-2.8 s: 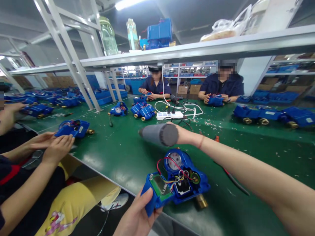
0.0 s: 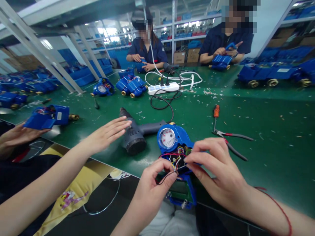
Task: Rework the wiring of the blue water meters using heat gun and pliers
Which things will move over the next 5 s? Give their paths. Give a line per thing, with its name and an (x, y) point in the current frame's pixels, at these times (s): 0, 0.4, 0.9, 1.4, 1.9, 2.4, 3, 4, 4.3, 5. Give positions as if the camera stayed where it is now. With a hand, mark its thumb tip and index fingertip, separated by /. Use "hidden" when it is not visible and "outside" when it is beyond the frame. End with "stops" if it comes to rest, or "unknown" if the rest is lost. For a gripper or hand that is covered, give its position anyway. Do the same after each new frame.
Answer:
left hand: (178, 171)/(177, 177) (177, 166)/(172, 180) (172, 166)/(170, 175) (170, 165)/(169, 166) (174, 170)/(182, 174) (164, 163)/(167, 177) (162, 160)/(168, 173) (180, 174)/(177, 177) (178, 174)/(176, 179) (172, 163)/(170, 170)
right hand: (190, 164)/(183, 164) (182, 170)/(178, 173) (188, 166)/(181, 172) (190, 168)/(185, 171) (183, 169)/(181, 170) (235, 147)/(234, 160) (189, 153)/(186, 160) (198, 156)/(195, 163) (185, 170)/(176, 170) (182, 176)/(176, 182)

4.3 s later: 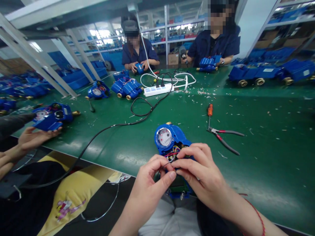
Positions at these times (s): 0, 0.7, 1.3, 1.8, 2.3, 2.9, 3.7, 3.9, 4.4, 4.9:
left hand: (176, 170)/(174, 175) (170, 161)/(168, 167) (168, 164)/(177, 162) (170, 164)/(172, 173) (170, 166)/(172, 174) (166, 161)/(167, 171) (166, 164)/(169, 172) (166, 164)/(169, 172) (167, 164)/(170, 174) (161, 160)/(164, 171)
right hand: (182, 166)/(174, 167) (179, 172)/(174, 178) (183, 174)/(177, 178) (188, 174)/(182, 176) (179, 170)/(175, 174) (189, 165)/(183, 169) (181, 165)/(177, 172) (176, 167)/(173, 173) (184, 171)/(181, 180) (201, 165)/(199, 169)

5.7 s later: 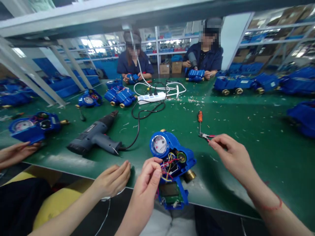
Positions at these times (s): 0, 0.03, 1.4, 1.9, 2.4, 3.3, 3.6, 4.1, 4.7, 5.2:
blue water meter with display module: (172, 163) (171, 163) (162, 172) (167, 163) (170, 163) (172, 165) (173, 163) (164, 163) (163, 159) (165, 160)
red and black pliers: (213, 139) (211, 139) (31, 153) (31, 153) hidden hidden hidden hidden hidden hidden
left hand: (159, 168)/(161, 177) (160, 168)/(162, 178) (169, 178)/(176, 178) (163, 172)/(166, 180) (164, 171)/(165, 180) (176, 188)/(168, 179) (169, 181)/(162, 176) (156, 169)/(152, 162) (153, 163)/(150, 145) (168, 167)/(169, 175)
right hand: (208, 145)/(210, 150) (208, 145)/(212, 148) (50, 162)/(47, 169) (167, 178)/(167, 181) (173, 178)/(171, 186) (190, 181)/(182, 187) (201, 168)/(194, 172) (172, 162)/(171, 166) (170, 159)/(174, 170) (170, 158)/(171, 166)

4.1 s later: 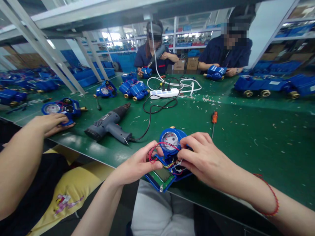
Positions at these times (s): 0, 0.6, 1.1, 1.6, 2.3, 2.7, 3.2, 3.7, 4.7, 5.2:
left hand: (165, 163)/(162, 156) (162, 157)/(160, 139) (177, 164)/(178, 171) (175, 167)/(177, 176) (169, 156)/(167, 168) (168, 157)/(168, 170) (168, 159)/(169, 172) (169, 160)/(168, 177) (168, 166)/(169, 181) (167, 164)/(168, 179)
right hand: (182, 160)/(180, 163) (181, 156)/(184, 168) (180, 155)/(180, 163) (180, 166)/(179, 170) (179, 177)/(173, 178) (223, 157)/(228, 163) (174, 169)/(172, 174) (177, 169)/(171, 171) (186, 169)/(182, 173) (187, 169)/(183, 171)

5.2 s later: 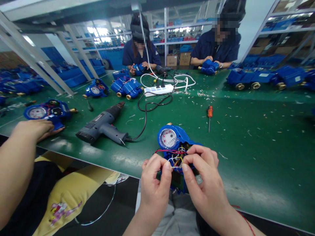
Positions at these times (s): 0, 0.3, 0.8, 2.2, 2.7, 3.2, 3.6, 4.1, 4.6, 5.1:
blue water meter with display module: (176, 156) (176, 156) (177, 153) hidden hidden (172, 157) (171, 157) (166, 155) (167, 153) (168, 153)
left hand: (166, 162)/(169, 176) (166, 160)/(170, 173) (170, 160)/(171, 169) unknown
right hand: (187, 165)/(183, 167) (190, 164)/(185, 167) (178, 166)/(174, 171) unknown

